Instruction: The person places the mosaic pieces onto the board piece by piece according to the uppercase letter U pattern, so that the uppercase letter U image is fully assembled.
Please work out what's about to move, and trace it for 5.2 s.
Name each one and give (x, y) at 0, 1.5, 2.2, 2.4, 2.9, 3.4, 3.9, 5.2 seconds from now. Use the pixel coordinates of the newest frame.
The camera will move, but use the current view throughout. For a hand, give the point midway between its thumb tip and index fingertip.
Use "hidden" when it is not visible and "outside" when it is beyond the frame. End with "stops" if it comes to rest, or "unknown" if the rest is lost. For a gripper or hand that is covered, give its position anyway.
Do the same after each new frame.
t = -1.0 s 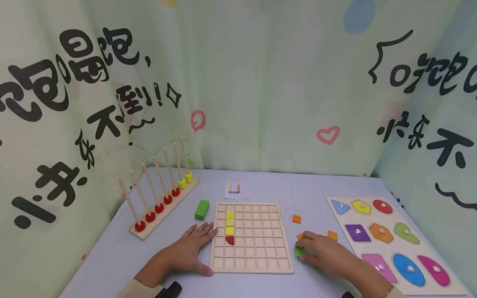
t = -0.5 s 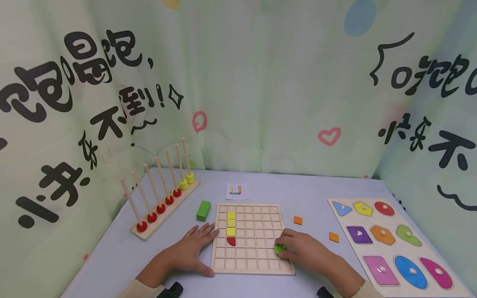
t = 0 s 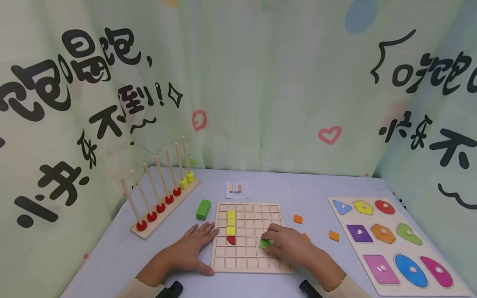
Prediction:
green square tile: (265, 243) (244, 240) stops
right hand: (269, 244) (248, 239) (245, 239) (245, 239) (247, 238) (259, 240) (283, 243) (323, 263)

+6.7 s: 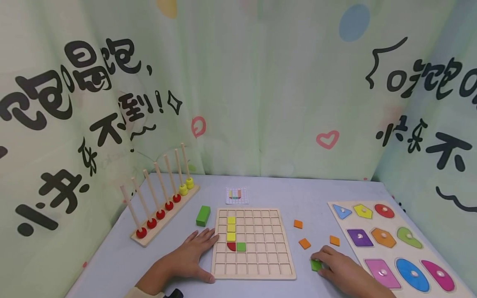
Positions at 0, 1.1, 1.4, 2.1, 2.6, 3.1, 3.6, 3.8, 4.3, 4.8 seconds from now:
green square tile: (317, 265) (289, 253) (280, 250) (265, 249) (257, 248) (252, 246) stops
right hand: (318, 266) (291, 252) (283, 249) (268, 248) (261, 247) (256, 245) (256, 246) (256, 246) (258, 246) (276, 249)

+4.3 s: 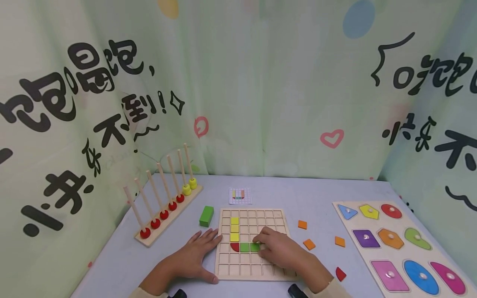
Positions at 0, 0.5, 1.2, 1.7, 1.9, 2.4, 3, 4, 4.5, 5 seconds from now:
red quarter-circle tile: (341, 274) (341, 274) (341, 274) (341, 274) (340, 271) (341, 270) (341, 267) (334, 258) (325, 254) (312, 249)
right hand: (262, 246) (279, 249) (312, 261) (331, 269) (335, 269) (340, 270) (338, 268) (333, 260) (325, 254) (313, 249)

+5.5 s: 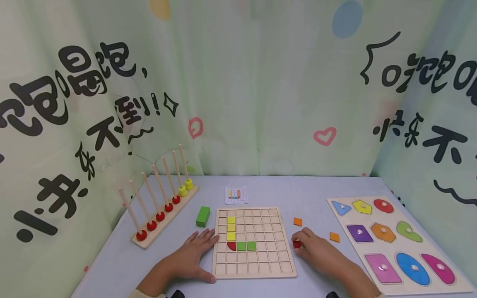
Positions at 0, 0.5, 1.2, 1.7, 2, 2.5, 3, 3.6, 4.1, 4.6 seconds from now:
red quarter-circle tile: (297, 244) (288, 243) (273, 241) (266, 241) (263, 242) (260, 244) stops
right hand: (298, 244) (289, 242) (274, 241) (267, 242) (264, 243) (262, 245) (262, 245) (263, 244) (280, 241) (299, 238)

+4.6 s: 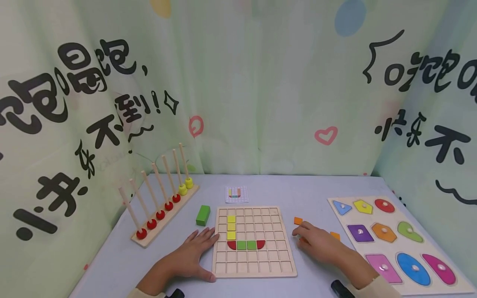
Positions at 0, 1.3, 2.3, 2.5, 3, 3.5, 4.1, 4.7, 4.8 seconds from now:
orange square tile: hidden (306, 240) (289, 236) (285, 235) (274, 233) (266, 234) (263, 235) stops
right hand: (300, 237) (307, 241) (291, 234) (287, 233) (277, 232) (269, 233) (266, 234) stops

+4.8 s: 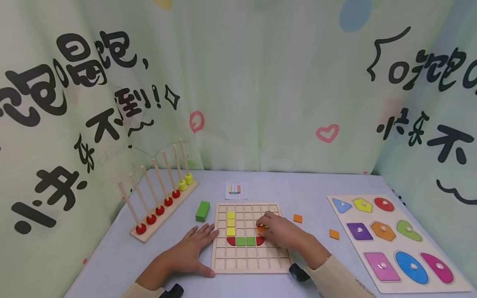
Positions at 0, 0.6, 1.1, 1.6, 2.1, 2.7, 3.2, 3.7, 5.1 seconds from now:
right hand: (265, 228) (262, 229) (263, 230) (261, 229) (270, 229) (290, 226) (301, 221) stops

